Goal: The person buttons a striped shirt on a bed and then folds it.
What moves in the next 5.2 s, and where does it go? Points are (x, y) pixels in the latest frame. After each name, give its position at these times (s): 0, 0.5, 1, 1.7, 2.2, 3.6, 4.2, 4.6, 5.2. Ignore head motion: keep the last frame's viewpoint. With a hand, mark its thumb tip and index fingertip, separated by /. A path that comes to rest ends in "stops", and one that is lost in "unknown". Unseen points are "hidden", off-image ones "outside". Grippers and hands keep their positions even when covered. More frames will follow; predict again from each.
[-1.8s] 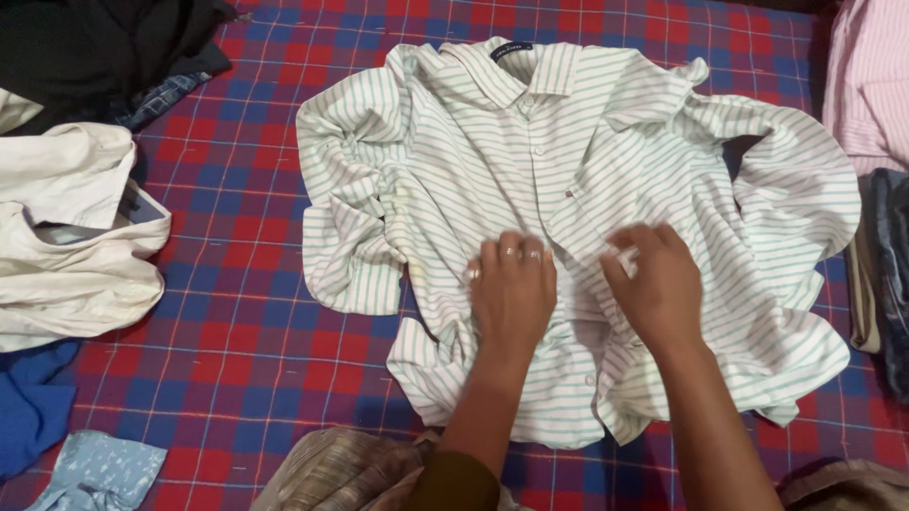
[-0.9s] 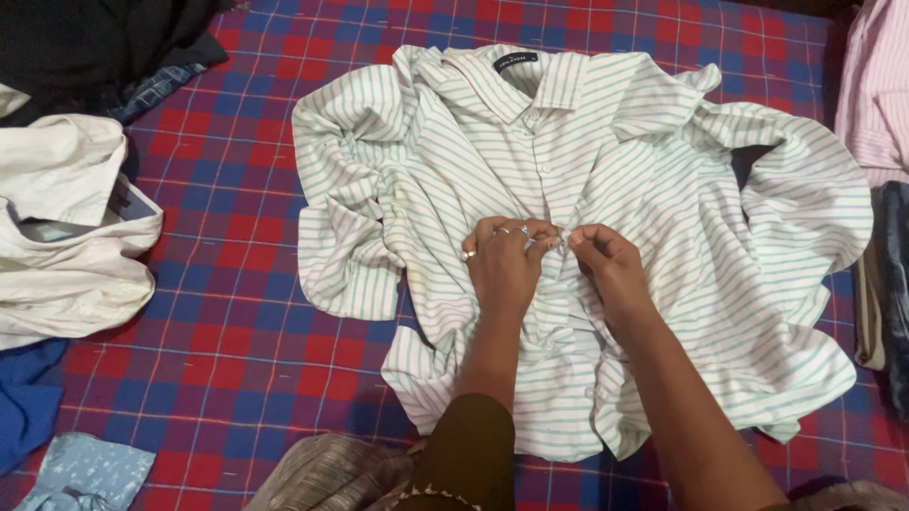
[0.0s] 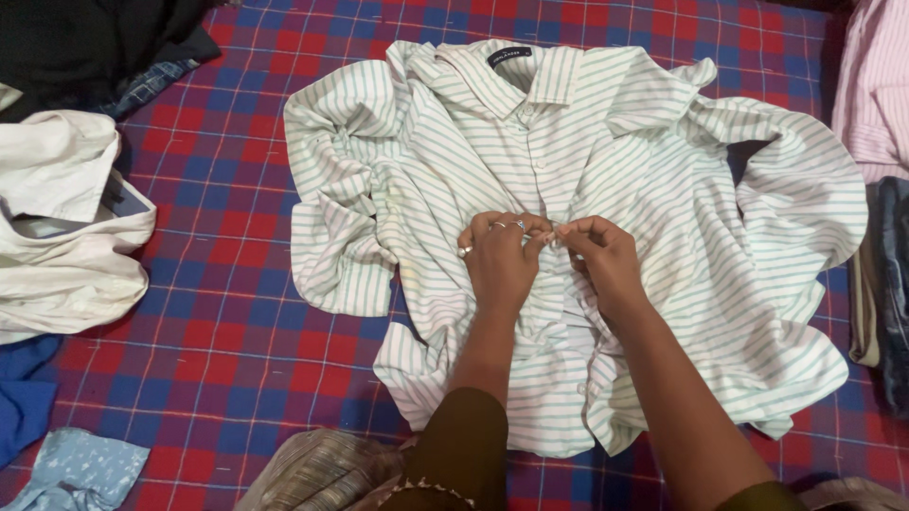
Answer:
white striped button-up shirt: (565, 255) (564, 253) (566, 258) (561, 254) (556, 254) (545, 269) (544, 260) stops
left hand: (551, 240)/(545, 236) (546, 233)/(542, 232) (553, 228)/(537, 228) (551, 221)/(539, 221) (509, 160)/(524, 149) (527, 169)/(524, 170) (517, 132)/(516, 120) (531, 132)/(511, 133) (538, 155)/(538, 148)
right hand: (561, 230)/(561, 233) (561, 229)/(559, 223) (557, 244)/(559, 229) (586, 235)/(593, 217) (530, 173)/(554, 160) (577, 178)/(578, 173) (536, 162)/(540, 151) (516, 160)/(538, 139) (547, 145)/(558, 155)

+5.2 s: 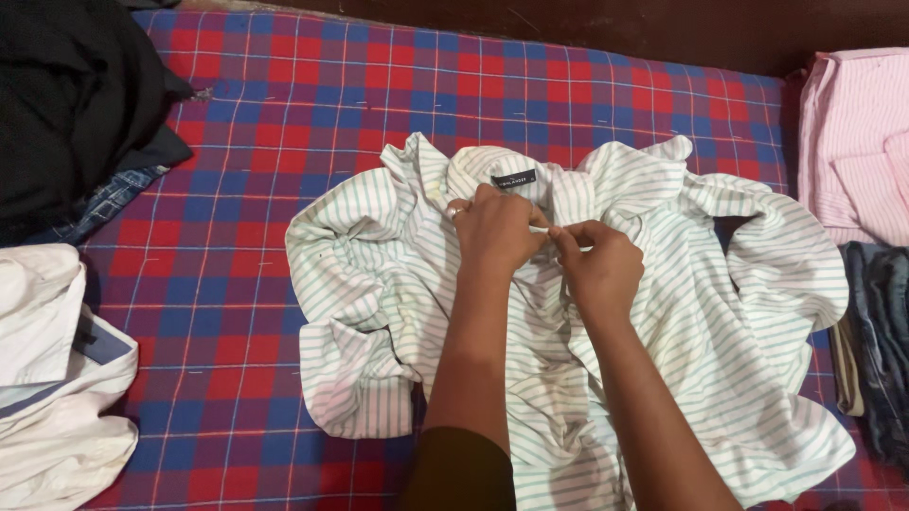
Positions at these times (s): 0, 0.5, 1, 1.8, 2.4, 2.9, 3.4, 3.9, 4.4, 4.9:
white striped button-up shirt: (560, 343) (563, 342) (564, 343) (561, 348) (568, 349) (564, 346) (556, 343) (567, 343) (564, 346) (581, 292)
left hand: (546, 239)/(544, 230) (549, 240)/(539, 228) (557, 247)/(543, 237) (543, 243)/(538, 241) (554, 242)/(551, 242) (548, 247)/(545, 239) (537, 245)/(530, 244) (520, 215)/(504, 194) (476, 208)/(439, 180) (576, 149)/(529, 78)
right hand: (555, 230)/(565, 237) (571, 239)/(564, 245) (569, 257)/(565, 265) (581, 244)/(595, 245) (561, 251)/(573, 247) (563, 254)/(561, 253) (552, 258)/(556, 256) (607, 229)/(607, 220) (607, 219)/(626, 195) (664, 171)/(725, 129)

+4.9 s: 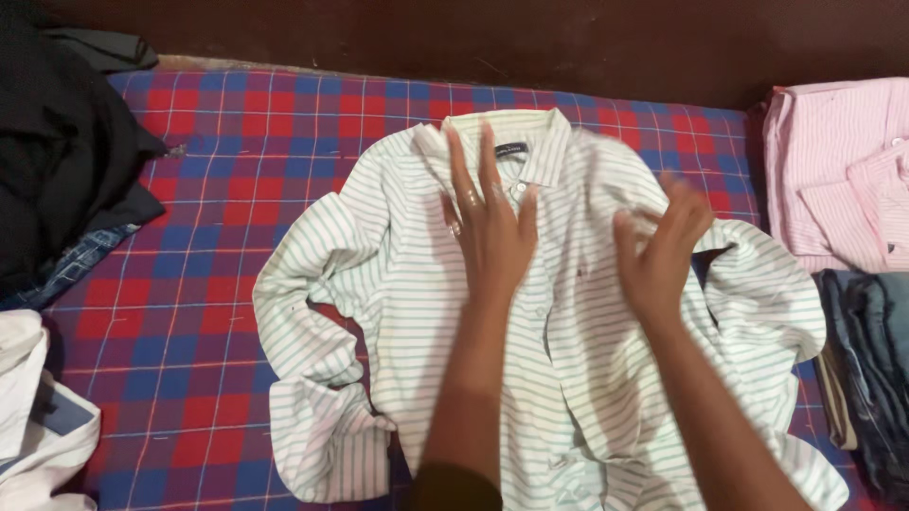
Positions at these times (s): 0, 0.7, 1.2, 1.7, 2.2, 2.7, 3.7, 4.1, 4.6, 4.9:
white striped button-up shirt: (547, 329) (562, 362) (580, 382) (574, 420) (580, 436) (565, 455) (556, 441) (557, 429) stops
left hand: (536, 194)/(487, 133) (427, 340)/(354, 338) (397, 346)/(363, 320) (403, 469)/(387, 425) (528, 393)/(504, 344) (519, 451)/(480, 397) (536, 364)/(528, 365) stops
right hand: (619, 212)/(670, 174) (665, 334)/(724, 306) (717, 341)/(749, 302) (698, 466)/(727, 380) (622, 407)/(650, 350) (612, 437)/(634, 382) (554, 360)/(559, 355) (547, 352)/(552, 352) (548, 362)/(548, 359) (565, 358)/(550, 360)

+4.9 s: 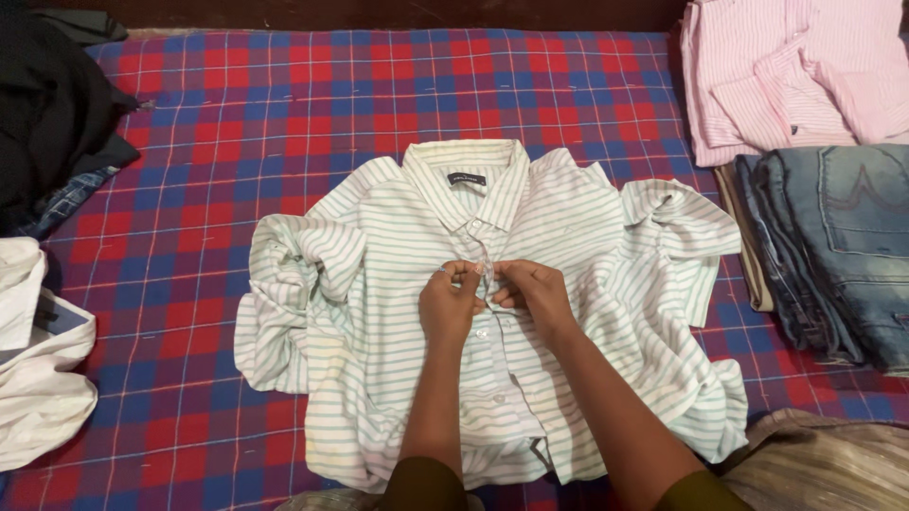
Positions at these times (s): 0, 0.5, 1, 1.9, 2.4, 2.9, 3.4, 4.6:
white striped button-up shirt: (494, 321) (494, 320) (486, 317) (487, 317) (489, 324) (479, 305) (487, 299) (496, 309)
left hand: (479, 268)/(476, 272) (481, 267)/(479, 272) (469, 263)/(468, 267) (469, 265)/(464, 257) (470, 284)/(467, 263) (462, 254)/(450, 218) (468, 319)/(461, 289) (480, 299)/(474, 303)
right hand: (507, 265)/(495, 270) (489, 273)/(489, 273) (476, 276)/(482, 271) (477, 276)/(483, 271) (494, 271)/(487, 268) (484, 239)/(500, 202) (487, 330)/(504, 288) (497, 304)/(500, 293)

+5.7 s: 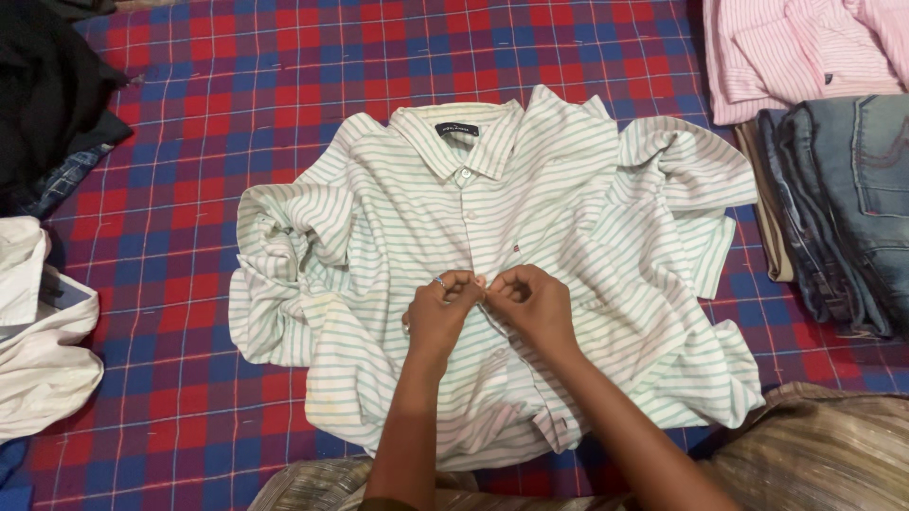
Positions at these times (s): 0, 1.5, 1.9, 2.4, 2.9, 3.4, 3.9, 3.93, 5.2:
white striped button-up shirt: (491, 284) (489, 285) (486, 282) (486, 280) (492, 272) (510, 253) (502, 268) stops
left hand: (483, 284)/(481, 285) (466, 274)/(466, 274) (470, 277)/(470, 275) (378, 261)/(306, 258) (352, 219)/(331, 225) (518, 289)/(495, 233) (520, 339)/(496, 293) (520, 336)/(496, 295) (499, 275)/(496, 277)
right hand: (483, 291)/(496, 290) (478, 288)/(486, 280) (487, 277)/(491, 274) (572, 246)/(641, 209) (630, 216)/(641, 228) (552, 299)/(569, 250) (552, 345)/(559, 314) (548, 341)/(556, 310) (514, 279)/(523, 270)

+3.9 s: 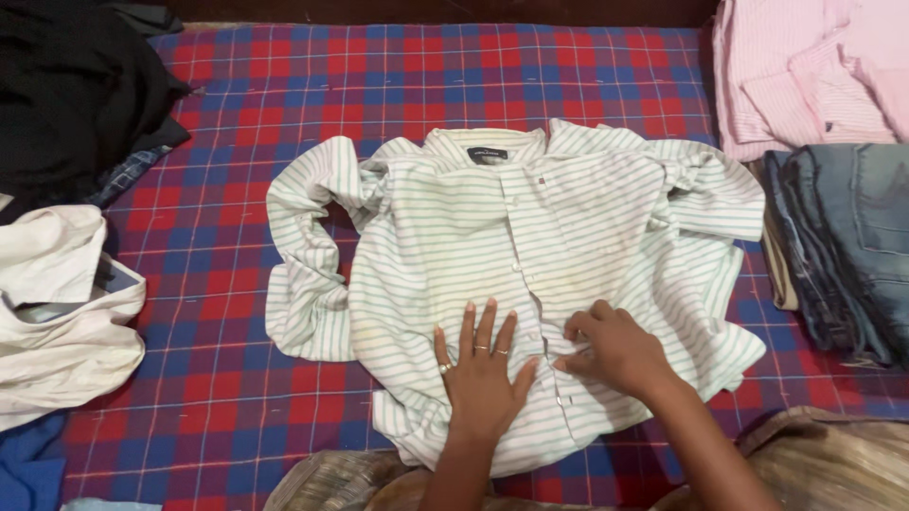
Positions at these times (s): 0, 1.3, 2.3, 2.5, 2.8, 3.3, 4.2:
left hand: (534, 352)/(513, 312) (517, 294)/(514, 296) (522, 294)/(516, 294) (514, 289)/(510, 291) (509, 292)/(509, 292) (498, 296)/(515, 280) (530, 328)/(524, 324)
right hand: (561, 360)/(570, 330) (531, 299)/(539, 291) (526, 305)/(535, 301) (522, 302)/(532, 297) (524, 299)/(522, 302) (569, 270)/(568, 256) (537, 323)/(544, 322)

